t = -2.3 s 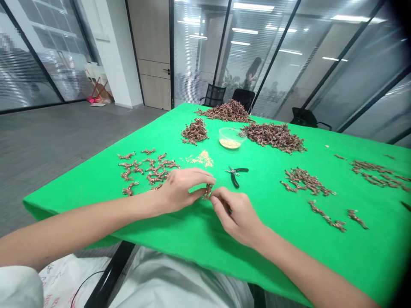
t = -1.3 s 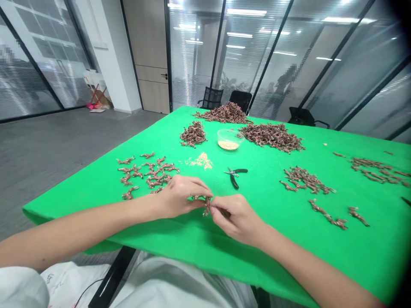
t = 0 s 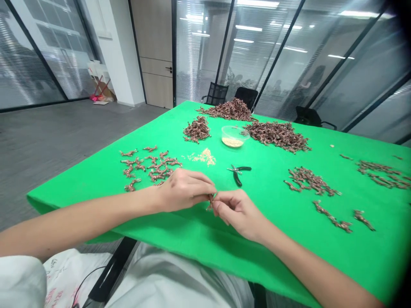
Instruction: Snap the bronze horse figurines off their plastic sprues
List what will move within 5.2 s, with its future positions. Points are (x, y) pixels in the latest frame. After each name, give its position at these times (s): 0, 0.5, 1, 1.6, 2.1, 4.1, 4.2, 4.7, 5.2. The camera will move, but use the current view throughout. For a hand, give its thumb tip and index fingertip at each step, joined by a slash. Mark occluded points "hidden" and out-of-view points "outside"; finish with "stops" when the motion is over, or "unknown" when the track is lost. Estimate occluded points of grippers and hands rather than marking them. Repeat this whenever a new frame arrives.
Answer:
bronze horse figurine: (211, 198) (209, 195) (208, 196) (205, 190) (199, 174) (198, 105) (198, 107) (199, 115) hidden
left hand: (213, 198)/(216, 196) (212, 194)/(216, 193) (211, 195)/(216, 194) (208, 190)/(216, 183) (207, 180)/(209, 171) (202, 102)/(199, 101) (203, 106)/(199, 105) (202, 112)/(199, 111) (197, 107)/(194, 107)
right hand: (216, 206)/(219, 218) (216, 205)/(216, 212) (212, 204)/(215, 212) (212, 199)/(214, 208) (211, 203)/(212, 214) (206, 222)/(207, 219) stops

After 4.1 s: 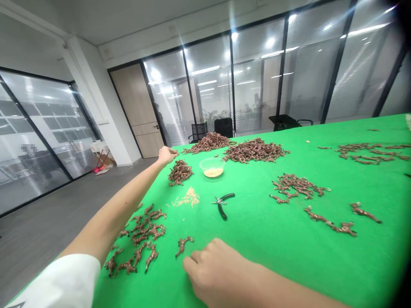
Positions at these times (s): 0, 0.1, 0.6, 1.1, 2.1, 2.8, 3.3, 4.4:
bronze horse figurine: (184, 245) (184, 245) (184, 245) (184, 245) (184, 245) (184, 245) (184, 245) (190, 258)
left hand: (177, 149)/(175, 149) (178, 151)/(176, 151) (180, 156)/(178, 156) (174, 154)/(171, 155) (153, 214)/(155, 213) (154, 215)/(155, 214) (153, 211)/(152, 206) (152, 203)/(151, 208)
right hand: (197, 280)/(197, 276) (196, 280)/(196, 276) (196, 280)/(195, 275) (197, 280)/(196, 275) (198, 266)/(193, 263) (197, 262)/(189, 243) (197, 262)/(189, 243) (196, 264)/(198, 260)

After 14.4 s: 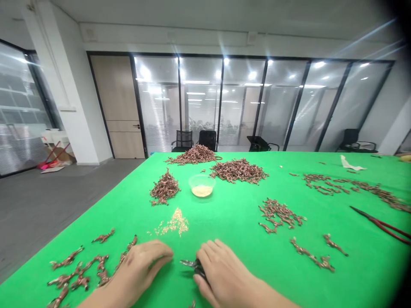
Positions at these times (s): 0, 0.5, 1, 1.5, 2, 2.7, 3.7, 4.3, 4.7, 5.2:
small black-handled cutting pliers: (198, 268) (195, 267) (195, 267) (197, 268) (198, 265) (198, 269) (202, 257) (208, 253) (210, 249) (209, 250)
left hand: (169, 257)/(173, 259) (169, 257)/(176, 260) (169, 260)/(172, 261) (171, 260)/(177, 251) (177, 262)/(178, 255) (181, 271)/(182, 264) (173, 265)/(175, 258) outside outside/(195, 289) outside/(190, 264)
right hand: (197, 279)/(199, 268) (193, 281)/(198, 267) (195, 277)/(197, 268) (196, 278)/(199, 273) (196, 274)/(198, 268) (196, 279)/(197, 273) (200, 265)/(204, 261) (203, 257)/(209, 256) (205, 253)/(210, 251) (205, 255)/(209, 252)

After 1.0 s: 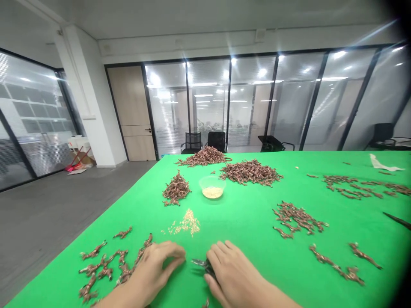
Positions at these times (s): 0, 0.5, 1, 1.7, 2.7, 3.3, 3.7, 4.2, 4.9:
small black-handled cutting pliers: (207, 267) (209, 269) (210, 265) (211, 270) (215, 258) (220, 254) (222, 251) (221, 251) (223, 242)
left hand: (182, 259)/(185, 259) (185, 258)/(190, 250) (190, 261)/(191, 254) (194, 270)/(195, 263) (186, 263)/(189, 257) outside outside/(209, 288) outside/(202, 263) outside/(202, 247)
right hand: (208, 277)/(209, 268) (209, 278)/(212, 274) (209, 274)/(211, 269) (209, 279)/(210, 274) (212, 265)/(216, 262) (215, 258)/(221, 257) (217, 254)/(222, 253) (218, 256)/(221, 253) (219, 250)/(219, 236)

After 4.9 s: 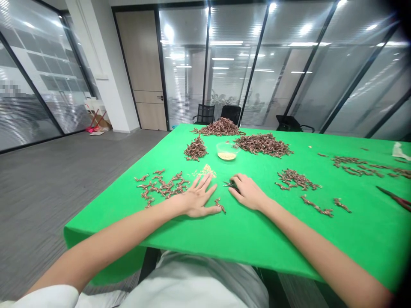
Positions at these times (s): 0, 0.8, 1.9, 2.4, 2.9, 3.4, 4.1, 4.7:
left hand: (222, 211)/(217, 185) (222, 213)/(221, 186) (222, 214)/(226, 188) (223, 214)/(227, 189) (223, 214)/(226, 188) (224, 216)/(227, 190) (222, 217)/(226, 191) (214, 196)/(213, 192)
right hand: (230, 189)/(230, 182) (229, 190)/(238, 165) (220, 179)/(218, 158) (219, 180)/(221, 159) (219, 179)/(227, 158) (219, 179)/(227, 164) (221, 182)/(224, 176) (220, 180)/(225, 175)

